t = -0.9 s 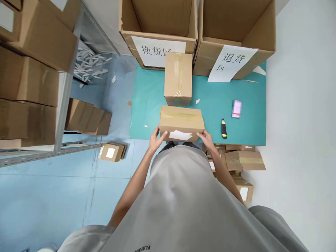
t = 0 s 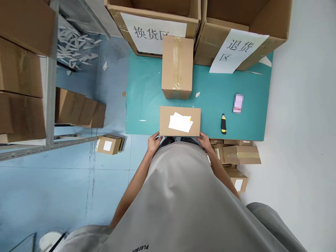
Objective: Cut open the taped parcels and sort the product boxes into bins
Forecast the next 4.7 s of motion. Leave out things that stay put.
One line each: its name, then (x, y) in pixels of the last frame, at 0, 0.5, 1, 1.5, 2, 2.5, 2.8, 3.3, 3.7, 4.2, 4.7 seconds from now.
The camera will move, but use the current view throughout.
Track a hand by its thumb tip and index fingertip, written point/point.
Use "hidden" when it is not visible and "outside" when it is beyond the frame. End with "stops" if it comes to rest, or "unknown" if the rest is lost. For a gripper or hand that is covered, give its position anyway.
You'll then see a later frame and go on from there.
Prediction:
left hand: (162, 136)/(163, 132) (157, 121)/(157, 120) (158, 131)/(155, 126) (163, 133)/(162, 126) (161, 123)/(162, 126) (161, 138)/(162, 134) (161, 131)/(160, 130) (159, 122)/(159, 123) (157, 127)/(156, 123) (163, 130)/(163, 124) (160, 118)/(159, 119)
right hand: (195, 136)/(193, 131) (202, 122)/(198, 123) (199, 132)/(199, 127) (194, 133)/(194, 127) (196, 123)/(194, 128) (194, 136)/(193, 132) (196, 130)/(196, 128) (201, 121)/(201, 129) (203, 125)/(200, 125) (196, 130)/(195, 126) (194, 117)/(194, 121)

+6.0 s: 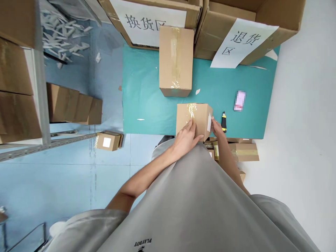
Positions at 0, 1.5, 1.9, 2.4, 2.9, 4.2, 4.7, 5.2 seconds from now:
small taped cardboard parcel: (194, 121) (164, 119) (180, 121) (178, 120) (178, 120) (183, 114) (184, 122) (184, 122)
large taped cardboard parcel: (176, 61) (176, 61) (176, 61) (174, 64) (161, 65) (154, 55) stops
left hand: (202, 136)/(196, 124) (145, 116)/(143, 114) (163, 120)/(162, 116) (162, 88)/(160, 82) (145, 76)/(129, 72) (160, 109)/(160, 107) (168, 122)/(160, 115) (167, 125)/(166, 119)
right hand: (211, 116)/(207, 119) (167, 132)/(170, 119) (195, 123)/(195, 119) (186, 84)/(187, 84) (173, 75)/(179, 71) (209, 111)/(202, 112) (218, 118)/(221, 117) (217, 120)/(218, 117)

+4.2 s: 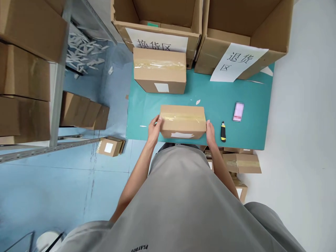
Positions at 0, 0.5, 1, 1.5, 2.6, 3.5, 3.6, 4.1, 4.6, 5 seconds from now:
small taped cardboard parcel: (183, 122) (183, 130) (184, 130) (182, 131) (182, 130) (182, 131) (182, 132) (168, 129) (189, 128) (187, 128)
black and yellow utility knife: (223, 132) (223, 129) (218, 131) (177, 133) (179, 131) (212, 136) (211, 137) (201, 132) (212, 127) (199, 132)
left hand: (161, 117)/(162, 115) (168, 130)/(161, 122) (167, 132)/(167, 127) (167, 134)/(168, 126) (167, 133)/(168, 125) (166, 131)/(164, 124) (165, 131)/(163, 124) (146, 128)/(144, 125) (174, 128)/(171, 117) (173, 123)/(175, 118)
right hand: (207, 120)/(202, 121) (218, 127)/(220, 126) (217, 129)/(217, 126) (177, 133)/(177, 128) (183, 131)/(184, 131) (212, 137)/(211, 136) (212, 137)/(210, 136) (195, 130)/(195, 131) (206, 127)/(208, 125) (198, 136)/(200, 127)

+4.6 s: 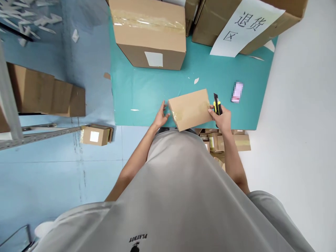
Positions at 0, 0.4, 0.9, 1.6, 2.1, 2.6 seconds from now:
black and yellow utility knife: (217, 107) (206, 113) (180, 122) (175, 121) (211, 119) (212, 113)
left hand: (172, 111)/(167, 98) (174, 104)/(175, 98) (173, 105)/(174, 98) (174, 104)/(173, 98) (175, 99)/(172, 94) (207, 110)/(209, 106)
right hand: (209, 108)/(210, 106) (203, 117)/(204, 108) (180, 126)/(180, 115) (182, 132)/(180, 121) (209, 124)/(210, 113) (213, 117)/(214, 106)

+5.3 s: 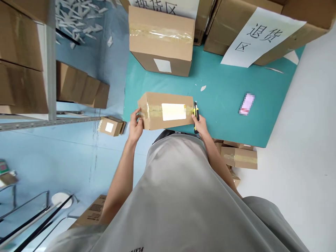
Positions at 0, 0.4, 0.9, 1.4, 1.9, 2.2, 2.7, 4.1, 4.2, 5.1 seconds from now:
small taped cardboard parcel: (166, 111) (188, 112) (185, 113) (184, 113) (185, 114) (188, 115) (189, 116) (180, 109) (185, 109) (181, 115)
black and yellow utility knife: (196, 115) (211, 119) (186, 116) (172, 115) (173, 114) (198, 118) (209, 118) (217, 123) (216, 123) (211, 122)
right hand: (193, 114)/(194, 120) (207, 119)/(206, 124) (187, 118)/(187, 112) (175, 117)/(174, 112) (183, 115)/(179, 112) (206, 120)/(200, 117) (217, 122)/(210, 120) (202, 113)/(205, 110) (203, 113)/(208, 108) (209, 122)/(210, 117)

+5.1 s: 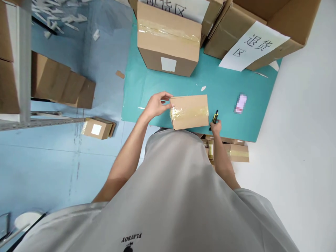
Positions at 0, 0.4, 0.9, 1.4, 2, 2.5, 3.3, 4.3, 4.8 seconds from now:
black and yellow utility knife: (214, 120) (223, 116) (176, 121) (170, 121) (170, 122) (181, 127) (214, 124) (213, 120) (233, 125)
left hand: (176, 106)/(173, 98) (178, 107)/(176, 99) (174, 104)/(173, 100) (174, 104)/(175, 101) (173, 106)/(175, 101) (176, 102)/(175, 99) (207, 122)/(211, 116) (205, 122)/(210, 116) (204, 119)/(208, 112)
right hand: (212, 119)/(212, 115) (218, 116)/(219, 114) (177, 128)/(180, 116) (171, 133)/(175, 120) (174, 141)/(176, 125) (182, 137)/(185, 125) (211, 130)/(214, 121) (209, 131)/(215, 119) (228, 130)/(235, 123)

